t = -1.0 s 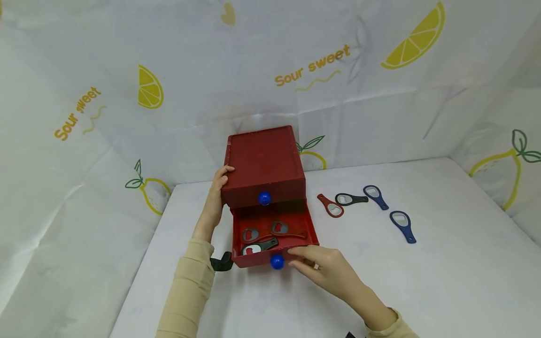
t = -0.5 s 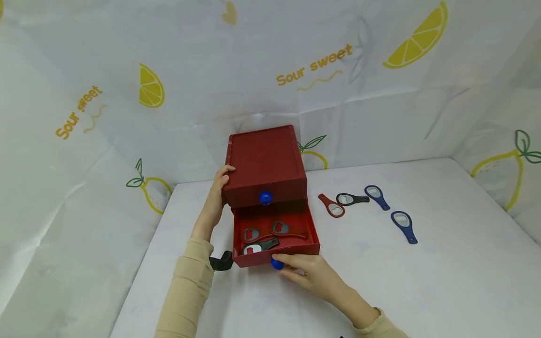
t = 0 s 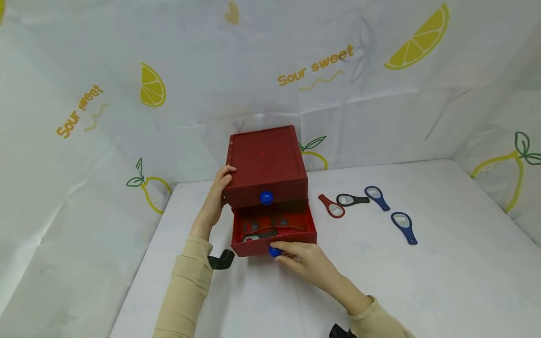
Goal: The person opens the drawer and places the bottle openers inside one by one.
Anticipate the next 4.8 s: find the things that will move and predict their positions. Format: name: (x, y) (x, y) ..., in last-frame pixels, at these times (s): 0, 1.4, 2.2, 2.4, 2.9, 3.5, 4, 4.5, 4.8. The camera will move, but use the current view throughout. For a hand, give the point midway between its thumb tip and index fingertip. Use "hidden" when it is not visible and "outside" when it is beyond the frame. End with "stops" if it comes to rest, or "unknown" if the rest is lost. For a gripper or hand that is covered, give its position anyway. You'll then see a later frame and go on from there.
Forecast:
red drawer with blue knob: (273, 235) (269, 212) stops
red drawer with blue knob: hidden (265, 227) (269, 227) (270, 227) (275, 236) (277, 243) (279, 250) stops
right hand: (281, 255) (278, 218) (279, 231) (278, 234) (280, 251) (282, 266) (285, 278) (285, 270) (306, 240)

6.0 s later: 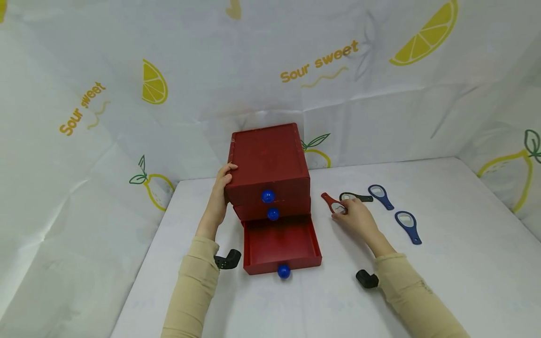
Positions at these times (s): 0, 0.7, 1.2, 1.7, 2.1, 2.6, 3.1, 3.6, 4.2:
red bottle opener: (334, 204) (333, 204) (332, 205) (333, 205) (334, 206) (332, 218) (305, 230) (275, 250) (268, 253)
right hand: (345, 211) (347, 213) (346, 214) (348, 211) (350, 211) (349, 223) (320, 234) (289, 250) (283, 252)

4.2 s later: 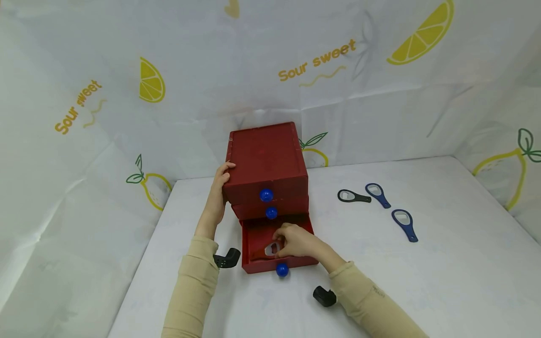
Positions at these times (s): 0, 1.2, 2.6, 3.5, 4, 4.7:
black bottle opener: (353, 197) (353, 197) (353, 197) (355, 202) (336, 219) (294, 240)
right hand: (281, 250) (291, 230) (373, 200) (372, 210) (356, 225) (314, 243)

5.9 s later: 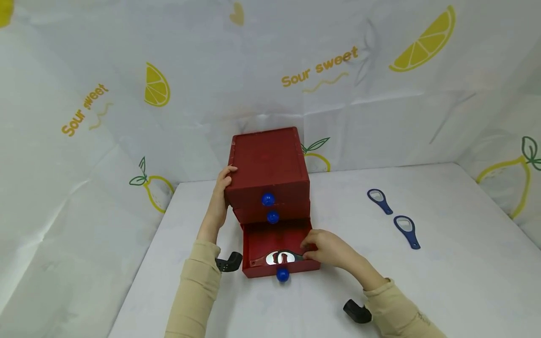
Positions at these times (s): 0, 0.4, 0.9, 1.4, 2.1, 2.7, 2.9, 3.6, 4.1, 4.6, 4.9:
blue bottle opener: (407, 231) (407, 231) (407, 231) (407, 231) (408, 228) (401, 231) (396, 228) (340, 223) (303, 231) (298, 244) (298, 244)
right hand: (309, 255) (312, 250) (362, 231) (411, 228) (422, 242) (422, 244) (416, 242) (361, 235) (323, 240) (311, 242) (312, 241)

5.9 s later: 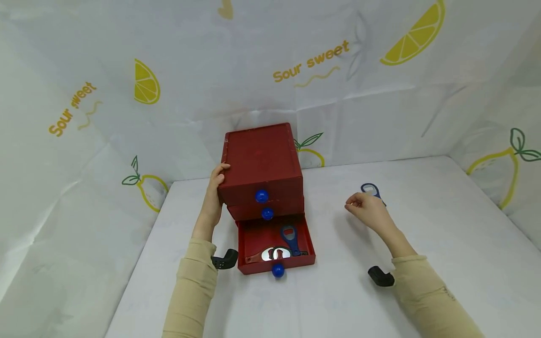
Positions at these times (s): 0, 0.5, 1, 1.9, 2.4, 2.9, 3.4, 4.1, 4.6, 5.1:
blue bottle opener: (373, 192) (373, 194) (372, 196) (347, 211) (312, 226) (285, 235) (279, 237) (273, 238) stops
right hand: (355, 207) (385, 200) (388, 207) (368, 219) (334, 231) (304, 239) (295, 239) (289, 239) (288, 240) (286, 266)

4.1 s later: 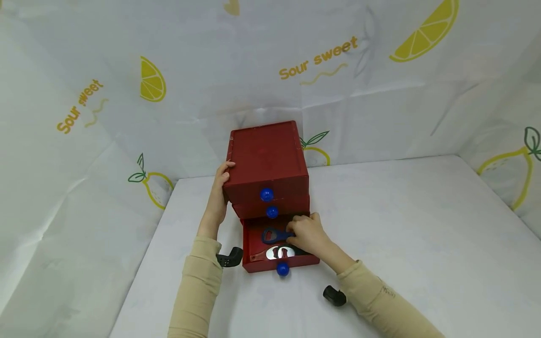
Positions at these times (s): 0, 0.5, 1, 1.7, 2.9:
right hand: (294, 238) (293, 240) (291, 266) (286, 276) unknown

